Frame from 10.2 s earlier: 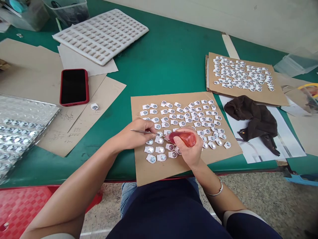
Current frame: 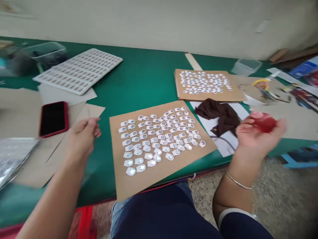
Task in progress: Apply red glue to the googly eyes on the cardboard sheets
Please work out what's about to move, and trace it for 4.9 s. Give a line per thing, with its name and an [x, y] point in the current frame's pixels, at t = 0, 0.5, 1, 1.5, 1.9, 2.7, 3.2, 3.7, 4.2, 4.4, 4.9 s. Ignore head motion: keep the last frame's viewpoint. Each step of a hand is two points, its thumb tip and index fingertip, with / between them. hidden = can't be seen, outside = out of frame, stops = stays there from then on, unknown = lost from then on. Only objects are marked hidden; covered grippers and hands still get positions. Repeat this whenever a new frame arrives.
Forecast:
red glue squeeze bottle: [265, 123] [210, 97] [216, 89] [209, 92] [173, 95] [141, 123] [136, 129] stops
metal tweezers: [89, 119] [71, 150] [104, 136] [118, 148] [121, 148] [130, 162] [134, 165] stops
left hand: [94, 119]/[99, 119] [90, 148]/[89, 146] [121, 132]/[121, 128] [128, 146]/[130, 140] [128, 145]/[130, 142] [129, 154]/[134, 155] [131, 156]/[135, 157] stops
right hand: [275, 118]/[267, 116] [225, 88]/[206, 90] [238, 77]/[224, 82] [229, 85]/[209, 86] [184, 82]/[171, 93] [130, 124]/[137, 123] [125, 132]/[134, 129] [124, 133]/[133, 129] [125, 132]/[135, 131] stops

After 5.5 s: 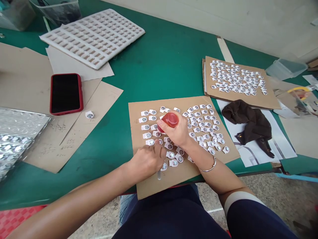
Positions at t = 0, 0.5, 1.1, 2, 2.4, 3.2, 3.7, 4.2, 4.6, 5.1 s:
red glue squeeze bottle: [169, 121] [171, 119] [170, 119] [184, 140] [181, 138] stops
metal tweezers: [160, 161] [157, 159] [148, 142] [144, 132] stops
left hand: [157, 151]/[159, 152] [157, 151]/[158, 152] [154, 140]/[156, 143] [155, 135]/[154, 137] stops
right hand: [157, 121]/[166, 121] [159, 120]/[168, 121] [158, 122]/[167, 121] [175, 139]/[180, 132] [173, 139]/[178, 132] stops

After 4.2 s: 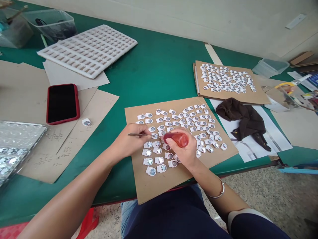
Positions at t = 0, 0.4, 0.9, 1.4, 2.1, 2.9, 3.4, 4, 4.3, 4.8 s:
red glue squeeze bottle: [177, 139] [177, 138] [177, 138] [176, 138] [193, 121] [175, 103] [173, 103] [163, 113] [160, 114] [159, 115]
metal tweezers: [140, 135] [140, 135] [141, 134] [140, 134] [137, 132] [139, 137] [140, 138] [156, 151] stops
left hand: [151, 137]/[150, 139] [150, 137]/[150, 140] [150, 137]/[151, 139] [150, 137]/[150, 140] [151, 134]/[149, 135] [149, 133]/[150, 134] [148, 135]/[150, 136] [153, 142]/[155, 147] stops
right hand: [168, 139]/[172, 133] [168, 139]/[173, 132] [169, 138]/[173, 133] [168, 139]/[171, 133] [193, 117]/[187, 115] [174, 94]/[169, 100] [170, 97]/[170, 100] [153, 113]/[159, 113] [150, 116]/[158, 115] [149, 117]/[158, 116]

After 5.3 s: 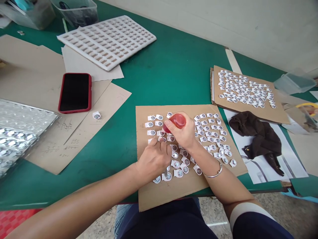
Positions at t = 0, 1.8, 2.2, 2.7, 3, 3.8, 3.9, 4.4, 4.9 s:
red glue squeeze bottle: [176, 122] hidden [246, 137] stops
metal tweezers: [166, 159] [127, 107] [141, 115] [140, 112] [144, 114] [152, 120] [150, 121] stops
white googly eye piece: [160, 133] [160, 133] [160, 133] [160, 133] [160, 132] [157, 128] [155, 127] stops
left hand: [164, 147]/[163, 153] [136, 113]/[138, 121] [143, 120]/[141, 120] [137, 123]/[149, 116] [141, 125]/[151, 123] [160, 135]/[162, 123] [158, 133]/[159, 123] stops

